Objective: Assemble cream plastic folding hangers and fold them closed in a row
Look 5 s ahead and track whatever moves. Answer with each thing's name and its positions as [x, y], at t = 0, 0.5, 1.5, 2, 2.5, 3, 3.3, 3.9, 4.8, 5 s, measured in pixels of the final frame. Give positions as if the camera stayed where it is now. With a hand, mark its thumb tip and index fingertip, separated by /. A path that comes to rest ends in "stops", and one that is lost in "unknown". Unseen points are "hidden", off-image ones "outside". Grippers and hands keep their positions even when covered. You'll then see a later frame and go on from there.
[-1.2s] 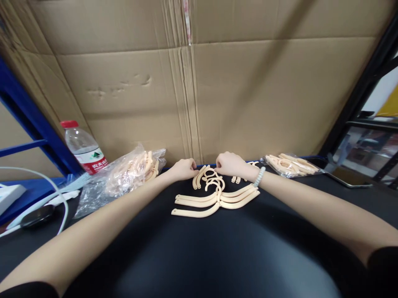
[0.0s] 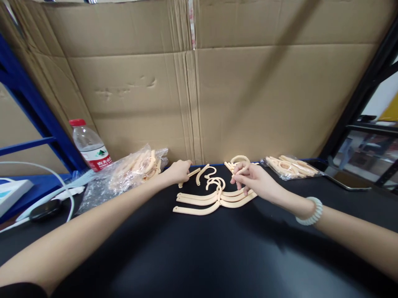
cream plastic hanger arm: [190, 175] [202, 195] [202, 206] [202, 203] [201, 198] [199, 203] [198, 202] stops
cream plastic hanger hook: [239, 160] [237, 185] [235, 189] [236, 189] [229, 189] [224, 193] [223, 192] [223, 187] [213, 188] [216, 191]
cream plastic hanger arm: [230, 172] [230, 172] [230, 172] [230, 172] [230, 172] [230, 172] [231, 171] [233, 167] [232, 177] [229, 187]
left hand: [185, 177]/[193, 167] [209, 199]/[209, 197] [211, 214]/[213, 208] [214, 212]/[213, 209] [217, 206]/[211, 201] [224, 217]/[210, 211] [224, 215]/[209, 209] [220, 208]/[207, 206] [222, 213]/[208, 208] [223, 215]/[210, 209]
right hand: [232, 177]/[235, 175] [228, 195]/[228, 197] [229, 207]/[231, 209] [229, 209]/[233, 210] [228, 204]/[227, 210] [235, 176]/[232, 179] [233, 180]/[231, 181] [248, 161]/[243, 164] [231, 200]/[228, 196] [227, 211]/[223, 204]

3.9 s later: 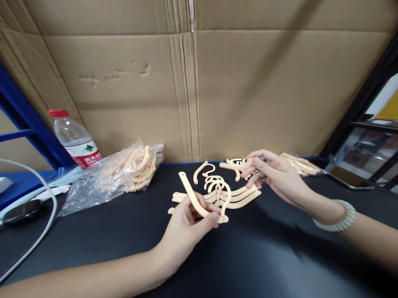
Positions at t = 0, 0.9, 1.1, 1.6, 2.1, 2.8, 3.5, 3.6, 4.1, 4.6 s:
stack of cream folding hangers: [218, 198] [218, 198] [218, 198] [218, 198] [218, 198] [218, 198] [218, 196] [217, 194] [217, 189] [216, 187]
cream plastic hanger arm: [195, 202] [194, 201] [196, 202] [198, 207] [191, 200] [200, 207] [202, 210] [201, 206] [200, 202] [193, 199]
cream plastic hanger hook: [224, 188] [214, 188] [216, 193] [218, 205] [212, 186] [217, 182] [216, 182] [216, 181] stops
cream plastic hanger arm: [236, 166] [236, 178] [232, 189] [235, 195] [246, 200] [241, 206] [237, 208] [236, 205] [235, 200] [240, 200]
left hand: [221, 212]/[206, 208] [223, 216]/[207, 211] [224, 219]/[209, 212] [226, 224]/[211, 220] [218, 209]/[203, 208] [190, 204]/[184, 201] [191, 210]/[193, 217] [192, 207]/[194, 213] [193, 201]/[194, 206] [191, 176]/[190, 176]
right hand: [252, 159]/[246, 163] [233, 203]/[230, 197] [229, 215]/[224, 206] [227, 224]/[226, 220] [232, 207]/[237, 201] [250, 207]/[249, 202] [244, 208]/[247, 206] [243, 205]/[246, 204] [242, 199]/[243, 197] [229, 168]/[226, 171]

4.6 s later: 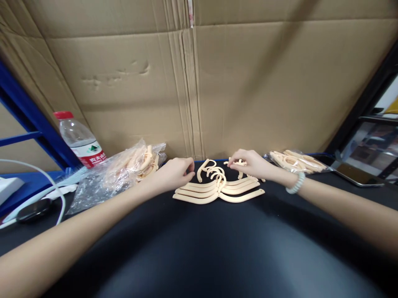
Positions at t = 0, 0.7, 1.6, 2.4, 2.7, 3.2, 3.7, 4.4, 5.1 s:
cream plastic hanger arm: [201, 168] [200, 166] [195, 191] [192, 202] [193, 201] [190, 208] [191, 211] [193, 198] [196, 198]
cream plastic hanger hook: [211, 163] [213, 156] [236, 188] [234, 196] [233, 187] [234, 191] [234, 192] [238, 199] [218, 186]
left hand: [193, 174]/[192, 175] [195, 171]/[197, 168] [216, 204]/[203, 196] [221, 212]/[214, 210] [221, 214]/[214, 211] [222, 216]/[214, 216] [224, 220]/[215, 219] [225, 212]/[217, 213] [228, 214]/[222, 216]
right hand: [231, 166]/[228, 169] [216, 154]/[215, 156] [231, 195]/[233, 179] [227, 211]/[231, 205] [226, 213]/[229, 208] [225, 214]/[224, 210] [227, 214]/[227, 211] [225, 213]/[227, 215] [235, 174]/[233, 178]

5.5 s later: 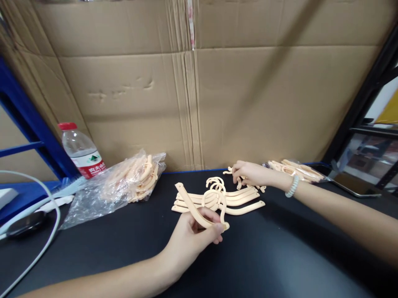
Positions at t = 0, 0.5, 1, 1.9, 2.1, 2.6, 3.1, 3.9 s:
cream plastic hanger arm: [195, 212] [193, 210] [194, 212] [197, 219] [196, 216] [189, 193] [195, 213] [201, 215]
cream plastic hanger hook: [217, 195] [215, 193] [215, 199] [221, 215] [220, 208] [214, 184] [218, 191] [216, 189]
cream plastic hanger arm: [238, 176] [239, 158] [236, 189] [242, 205] [241, 206] [250, 199] [246, 214] [231, 215]
left hand: [228, 224]/[219, 226] [227, 221]/[219, 222] [227, 225]/[221, 225] [228, 237]/[225, 236] [227, 234]/[224, 234] [206, 199]/[202, 197] [193, 213]/[189, 210] [206, 216]/[206, 192]
right hand: [242, 179]/[235, 185] [247, 153]/[243, 152] [237, 214]/[237, 200] [231, 232]/[230, 226] [231, 235]/[232, 231] [248, 205]/[249, 198] [253, 216]/[257, 210] [232, 219]/[227, 192]

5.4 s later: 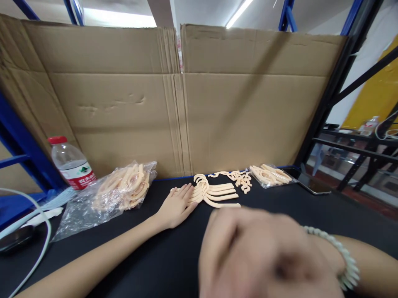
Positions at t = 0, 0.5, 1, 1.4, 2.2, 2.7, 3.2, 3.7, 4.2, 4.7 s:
cream plastic hanger arm: [191, 202] [191, 203] [191, 200] [186, 205] [187, 204] [188, 206] [185, 204] [180, 201] stops
cream plastic hanger hook: [202, 184] [201, 184] [201, 182] [201, 184] [201, 184] [201, 183] [201, 181] [190, 171] [189, 177] [190, 180]
cream plastic hanger arm: [221, 204] [218, 201] [215, 198] [220, 202] [220, 202] [220, 202] [218, 212] [215, 196] [214, 196] [214, 200]
small cream plastic hanger clip: hidden hidden hidden hidden [241, 176] [247, 169] [240, 178] [243, 183] [240, 187] [238, 191]
left hand: [197, 202]/[196, 188] [197, 203]/[195, 188] [197, 202]/[196, 187] [184, 216]/[187, 206] [186, 210]/[189, 201] [185, 210]/[190, 206] [183, 208]/[185, 207] [181, 204]/[184, 197] [181, 205]/[184, 200] [181, 205]/[186, 200]

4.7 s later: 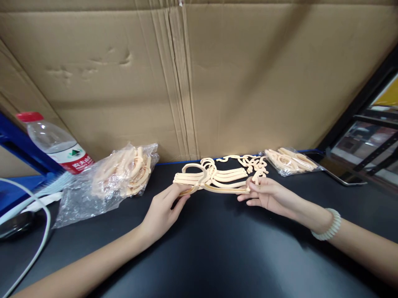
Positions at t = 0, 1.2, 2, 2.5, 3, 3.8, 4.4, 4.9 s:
cream plastic hanger arm: [185, 192] [181, 190] [185, 225] [183, 227] stops
cream plastic hanger hook: [196, 167] [190, 153] [205, 192] [205, 200] stops
cream plastic hanger arm: [225, 190] [223, 177] [235, 213] [235, 220] stops
small cream plastic hanger clip: [254, 180] [257, 172] [269, 206] [270, 210] [273, 208] stops
left hand: [186, 196]/[191, 190] [184, 195]/[186, 189] [170, 237]/[173, 236] [162, 233]/[166, 232] [168, 225]/[171, 220] [171, 203]/[174, 198] [173, 198]/[177, 192] [189, 188]/[190, 186]
right hand: [247, 183]/[251, 188] [265, 170]/[259, 167] [273, 210]/[276, 207] [277, 214]/[280, 210] [276, 211]/[278, 207] [271, 172]/[273, 175] [268, 173]/[266, 174] [265, 179]/[264, 180]

